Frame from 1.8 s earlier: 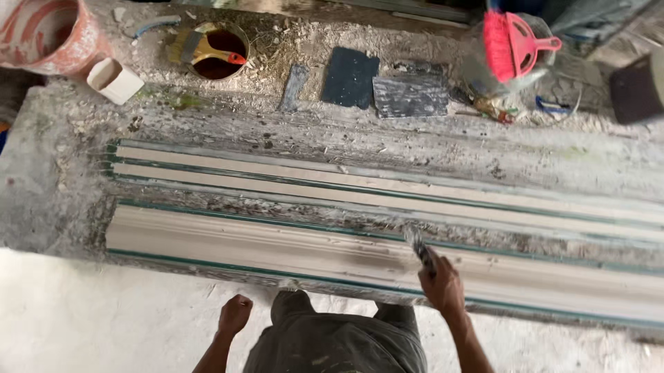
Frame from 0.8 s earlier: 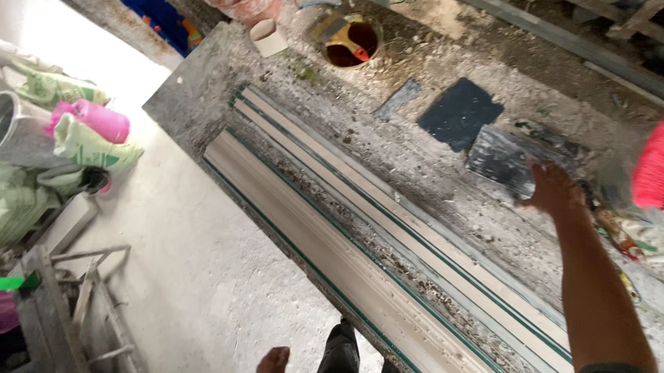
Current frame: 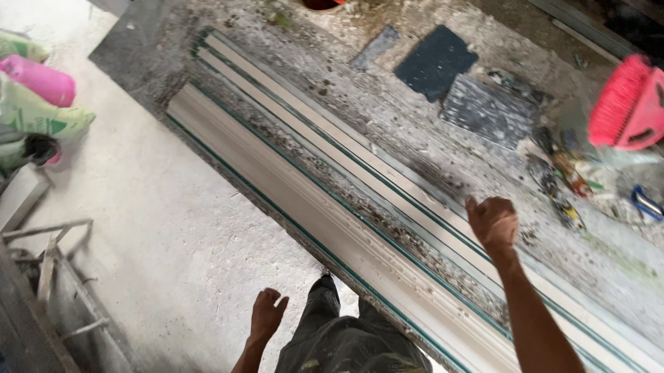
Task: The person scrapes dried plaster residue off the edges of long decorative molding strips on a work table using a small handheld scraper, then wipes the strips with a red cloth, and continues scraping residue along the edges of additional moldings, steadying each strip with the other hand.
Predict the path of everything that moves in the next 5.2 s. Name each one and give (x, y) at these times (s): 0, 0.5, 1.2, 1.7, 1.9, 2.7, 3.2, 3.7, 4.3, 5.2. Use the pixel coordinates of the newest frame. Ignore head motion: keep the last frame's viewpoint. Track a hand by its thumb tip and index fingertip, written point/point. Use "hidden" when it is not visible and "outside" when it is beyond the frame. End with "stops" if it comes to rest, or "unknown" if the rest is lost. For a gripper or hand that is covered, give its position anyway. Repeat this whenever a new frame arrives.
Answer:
red hand brush: (635, 106) (635, 106) (631, 87) (432, 112) (333, 140) (345, 255) (213, 101) (365, 233) (438, 362) outside
left hand: (287, 294)/(279, 297) (302, 267)/(289, 261) (301, 269)/(286, 251) (259, 227)/(242, 215) (238, 193)/(224, 181) (180, 165)/(175, 155) (167, 154)/(163, 144) (173, 178)/(171, 167) (191, 189)/(186, 175) (256, 209)/(251, 191)
right hand: (470, 202)/(482, 216) (544, 251)/(547, 257) (627, 93)/(620, 104) (437, 130)/(442, 114) (340, 148)/(346, 135) (349, 234)/(360, 235) (229, 122)/(231, 117) (354, 240)/(358, 236) (437, 368)/(444, 365) outside

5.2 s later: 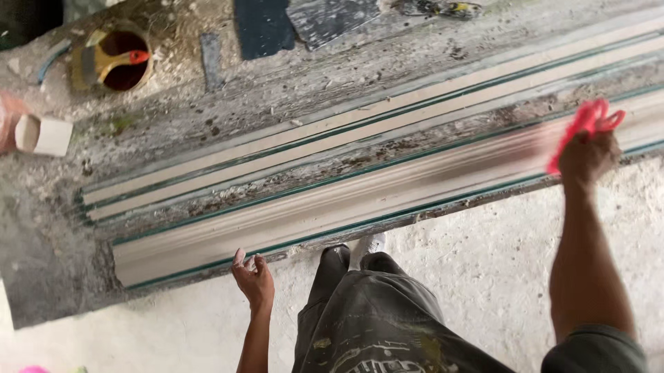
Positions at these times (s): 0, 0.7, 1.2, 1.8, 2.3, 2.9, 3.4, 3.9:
red hand brush: (586, 130) (570, 187) (440, 198) (440, 143) outside (656, 63) (585, 92) (526, 152)
left hand: (259, 255)/(241, 249) (273, 221)/(259, 210) (305, 196)/(289, 185) (408, 194)/(389, 182) (415, 182)/(399, 172) (394, 175)/(381, 166) (393, 168)/(380, 162) (497, 165)/(483, 158)
right hand: (557, 130)/(561, 131) (576, 195)/(576, 194) (465, 204)/(455, 194) (451, 142)/(442, 140) outside (662, 68)/(656, 63) (613, 89)/(600, 88) (567, 151)/(556, 147)

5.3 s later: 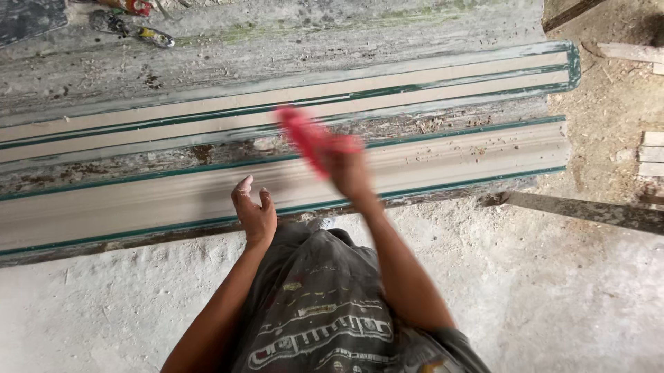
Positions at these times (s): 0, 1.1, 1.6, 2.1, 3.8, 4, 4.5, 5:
red hand brush: (311, 140) (529, 122) (443, 142) (425, 168) hidden (420, 137) (150, 111) outside
left hand: (264, 189)/(249, 178) (356, 173)/(339, 161) (376, 173)/(349, 153) (376, 194)/(352, 156) (305, 226)/(302, 227) (268, 234)/(269, 241) (155, 285)/(164, 286) (89, 275)/(93, 272)
right hand: (345, 144)/(341, 145) (533, 121)/(531, 119) (460, 153)/(451, 145) (433, 174)/(440, 184) unknown

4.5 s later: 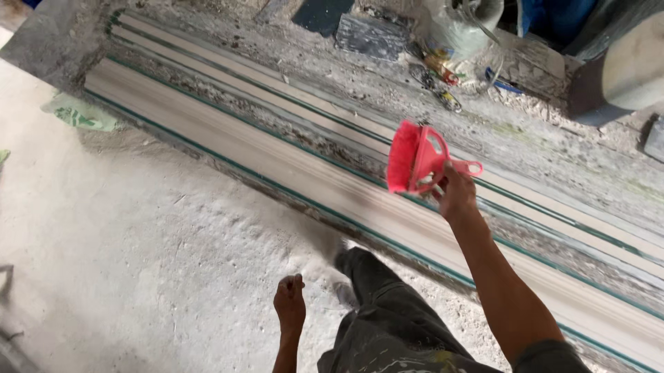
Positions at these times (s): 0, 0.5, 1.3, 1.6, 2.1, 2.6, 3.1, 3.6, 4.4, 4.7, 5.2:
red hand brush: (421, 159) (466, 1) (464, 18) (464, 18) (464, 18) hidden hidden hidden hidden hidden hidden
scraper with red-tipped wooden handle: (438, 68) (438, 68) (425, 153) (420, 188) (382, 341) outside outside outside outside outside outside
left hand: (298, 276)/(298, 280) (256, 232)/(255, 230) (281, 195)/(278, 188) (305, 201)/(302, 195) (365, 288)/(363, 280) outside outside/(549, 365) (629, 334)/(623, 318) outside/(622, 258) outside/(617, 257) outside/(632, 255)
right hand: (449, 162)/(445, 165) (491, 4)/(491, 6) (441, 112)/(454, 104) (402, 196)/(413, 192) (369, 337)/(373, 333) outside outside outside outside outside outside

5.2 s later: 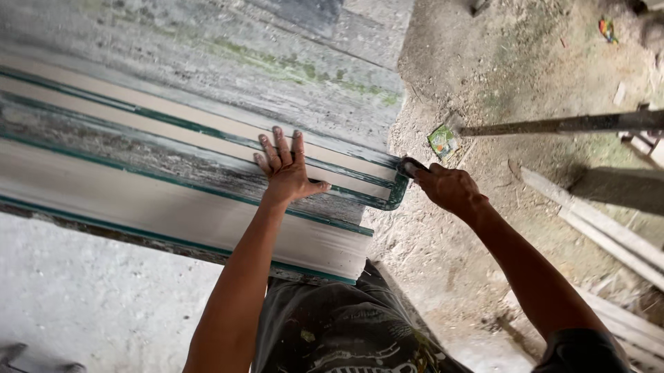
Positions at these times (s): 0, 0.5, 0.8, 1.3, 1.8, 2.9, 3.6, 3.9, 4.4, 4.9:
scraper with red-tipped wooden handle: (415, 170) (405, 158) (391, 150) (383, 145) (379, 139) (346, 127) (303, 109) (318, 109) (230, 75) (242, 86)
left hand: (330, 186)/(296, 131) (334, 184)/(302, 126) (335, 181)/(303, 121) (338, 178)/(305, 118) (339, 175)/(305, 116) (290, 143)/(225, 97) (293, 143)/(227, 99) (290, 138)/(219, 98) (284, 136)/(216, 94) (258, 127)/(180, 93)
right hand: (415, 176)/(402, 159) (404, 168)/(391, 151) (394, 162)/(382, 145) (380, 154)/(371, 137) (367, 144)/(360, 129) (347, 138)/(345, 124) (308, 119)/(304, 104) (318, 116)/(316, 101) (240, 90)/(237, 74) (250, 97)/(248, 82)

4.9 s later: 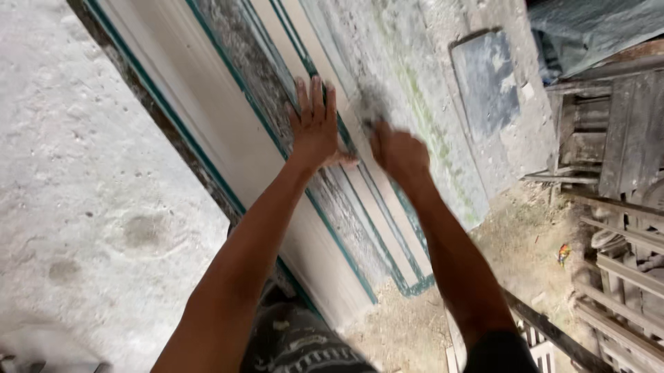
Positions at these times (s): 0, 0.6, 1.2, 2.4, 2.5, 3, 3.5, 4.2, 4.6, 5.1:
scraper with red-tipped wooden handle: (376, 124) (362, 95) (357, 76) (347, 47) (332, 15) (345, 43) (358, 61) (372, 105) (427, 248) (380, 228)
left hand: (357, 161)/(327, 85) (362, 163)/(330, 84) (364, 163)/(332, 87) (369, 166)/(337, 93) (369, 167)/(337, 94) (371, 167)/(339, 95) (374, 168)/(343, 97) (324, 141)/(308, 94) (308, 177)/(268, 149) (302, 169)/(262, 142)
right hand: (376, 139)/(381, 124) (362, 115)/(367, 102) (352, 88)/(359, 79) (350, 67)/(357, 58) (337, 35)/(343, 22) (346, 67)/(350, 54) (355, 75)/(362, 61) (373, 125)/(379, 110) (426, 260)/(429, 244) (381, 246)/(386, 232)

